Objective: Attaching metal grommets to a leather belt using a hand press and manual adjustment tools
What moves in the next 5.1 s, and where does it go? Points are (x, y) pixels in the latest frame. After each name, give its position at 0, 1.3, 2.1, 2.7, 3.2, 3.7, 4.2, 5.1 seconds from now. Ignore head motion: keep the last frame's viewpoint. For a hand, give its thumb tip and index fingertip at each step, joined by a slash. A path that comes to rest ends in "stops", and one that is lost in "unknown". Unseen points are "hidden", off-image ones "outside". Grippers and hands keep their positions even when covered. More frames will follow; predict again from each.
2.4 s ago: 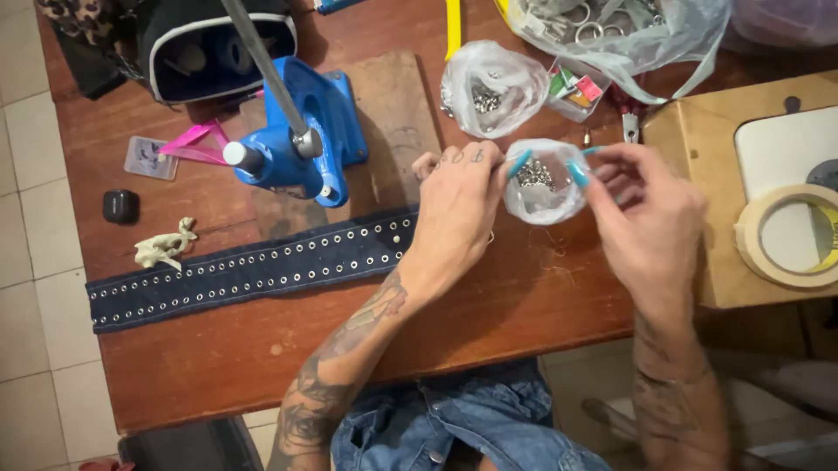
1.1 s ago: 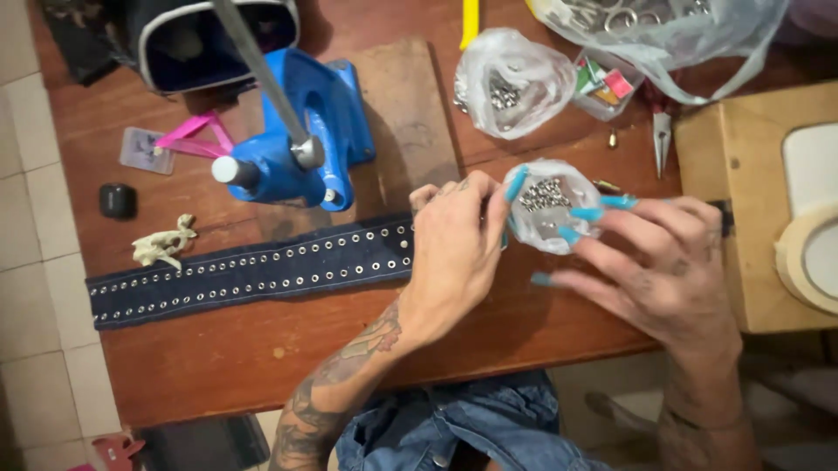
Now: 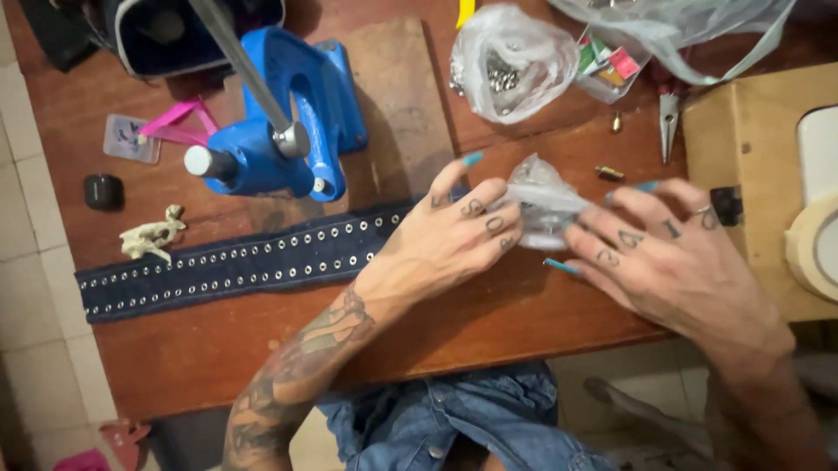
small open plastic bag of rivets: (545, 207) (546, 199) (548, 197) (549, 203) (539, 211) (530, 220) (523, 199) (553, 205)
left hand: (510, 226)/(507, 228) (509, 219)/(523, 204) (514, 218)/(518, 214) (516, 228)/(528, 221) (504, 264)/(501, 262) (418, 325)/(425, 314) (383, 350)/(399, 337) (394, 352)/(401, 339)
right hand: (562, 259)/(573, 228) (577, 231)/(570, 212) (571, 233)/(574, 212) (578, 239)/(573, 219) (589, 231)/(569, 213) (569, 240)/(560, 212) (532, 205)/(549, 194) (543, 224)/(565, 219)

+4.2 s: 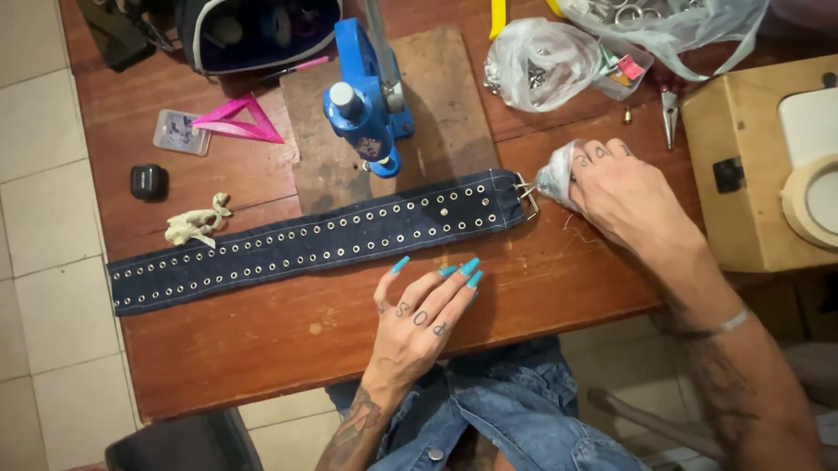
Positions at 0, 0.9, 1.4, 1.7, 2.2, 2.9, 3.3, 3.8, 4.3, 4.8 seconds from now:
small open plastic bag of rivets: (559, 177) (586, 180) stops
medium open plastic bag of metal studs: (542, 64) (542, 64) (542, 64) (542, 64) (542, 64) (543, 68) (531, 60) (559, 59) (539, 56) (532, 43)
left hand: (457, 298)/(472, 285) (466, 300)/(474, 286) (472, 287)/(479, 275) (469, 284)/(480, 269) (481, 274)/(487, 260) (514, 101)/(523, 84) (506, 103)/(521, 77) (508, 106)/(537, 65) (531, 105)/(539, 86) (462, 220)/(458, 191)
right hand: (569, 181)/(583, 171) (587, 188)/(607, 181) (611, 175)/(624, 174) (620, 197)/(635, 184) (614, 177)/(608, 164) (576, 106)/(575, 94) (552, 74)/(561, 28) (593, 18)/outside outside (611, 85)/(632, 69)

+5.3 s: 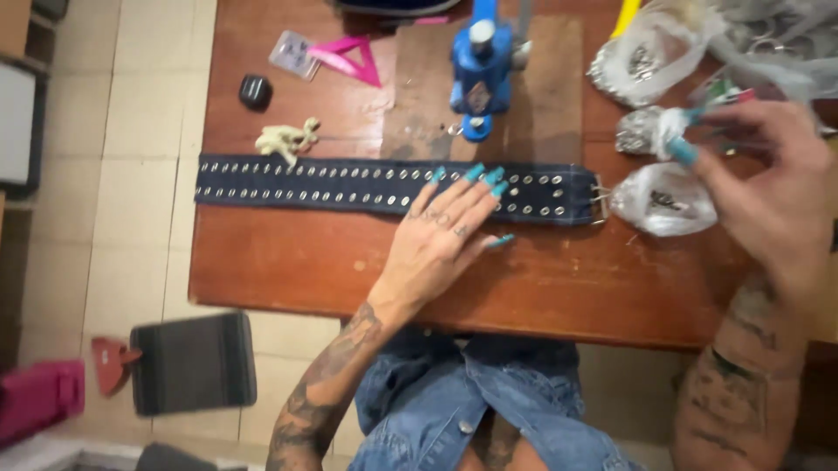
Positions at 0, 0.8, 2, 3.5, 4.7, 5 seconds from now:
small clear plastic bag of silver rivet caps: (651, 132) (701, 99) (668, 130) (607, 212) (426, 338) (417, 339)
left hand: (492, 234)/(497, 195) (690, 57)/(667, 86) (646, 12)/(638, 22) (589, 223)/(604, 200) (422, 378)/(428, 376) (379, 411)/(415, 386)
right hand: (684, 143)/(709, 112) (773, 83)/(750, 108) (663, 173)/(690, 115) (604, 229)/(613, 202) (450, 381)/(456, 360) (437, 389)/(450, 333)

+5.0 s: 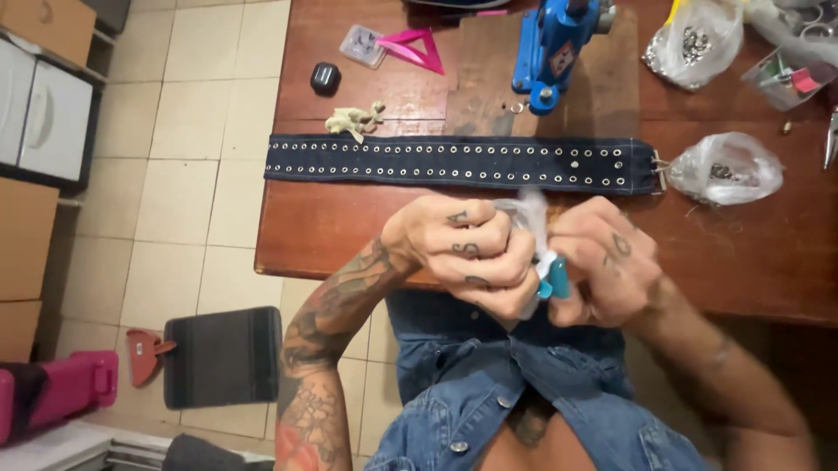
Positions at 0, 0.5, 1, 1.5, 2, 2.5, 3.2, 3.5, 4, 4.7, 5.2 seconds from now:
small clear plastic bag of silver rivet caps: (532, 242) (543, 235) (536, 279) (535, 204) (533, 238) (522, 222) (685, 179) (745, 168) (792, 76) (829, 28) (763, 82)
left hand: (517, 282)/(537, 275) (520, 253)/(522, 265) (532, 260)/(532, 259) (490, 220)/(478, 208) (526, 261)/(524, 247) (503, 282)/(505, 208) (700, 193)/(690, 125) (767, 130)/(771, 128) (818, 42)/(826, 32) outside (810, 6)/(765, 48)
right hand: (545, 293)/(547, 255) (584, 260)/(585, 239) (573, 293)/(553, 256) (582, 223)/(567, 196) (565, 255)/(537, 234) (561, 240)/(547, 215) (735, 207)/(731, 168) (784, 179)/(780, 138) (827, 95)/(826, 66) outside (751, 47)/(818, 57)

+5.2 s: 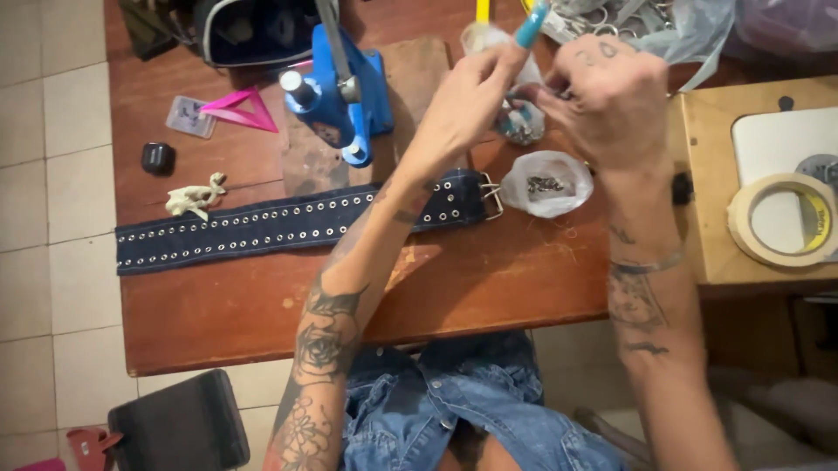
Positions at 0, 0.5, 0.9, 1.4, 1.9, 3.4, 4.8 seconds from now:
small clear plastic bag of silver rivet caps: (522, 115) (525, 94) (513, 106) (502, 113) (505, 96) (552, 99) (500, 127)
left hand: (522, 49)/(514, 83) (514, 68)/(513, 53) (496, 106)/(499, 61) (501, 118)/(484, 65) (468, 114)/(485, 100) (535, 100)/(515, 87) (474, 131)/(496, 119)
right hand: (509, 80)/(563, 84) (564, 47)/(581, 50) (552, 45)/(575, 52) (519, 96)/(523, 93) (545, 65)/(557, 65) (577, 64)/(602, 43) (514, 128)/(521, 116)

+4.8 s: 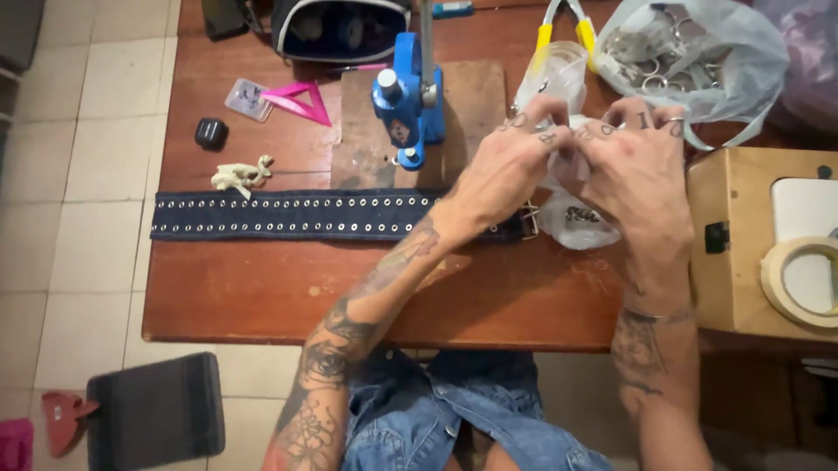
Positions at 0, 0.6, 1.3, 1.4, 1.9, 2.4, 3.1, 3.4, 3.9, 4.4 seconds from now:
small clear plastic bag of silver rivet caps: (568, 154) (555, 153) (522, 147) stops
left hand: (541, 154)/(567, 146) (529, 159)/(531, 151) (399, 285)/(401, 274) (365, 287)/(363, 279) (343, 288)/(342, 281) (347, 288)/(347, 278) (357, 287)/(359, 280) (353, 290)/(355, 285) (355, 290)/(358, 284) (361, 292)/(363, 283)
right hand: (574, 158)/(582, 148) (568, 164)/(575, 145) (548, 151)/(555, 133) (548, 149)/(565, 136) (567, 130)/(579, 131) (544, 133)/(592, 125) (405, 168)/(424, 141) (397, 154)/(425, 129) (391, 155)/(418, 126) (398, 178)/(427, 132)

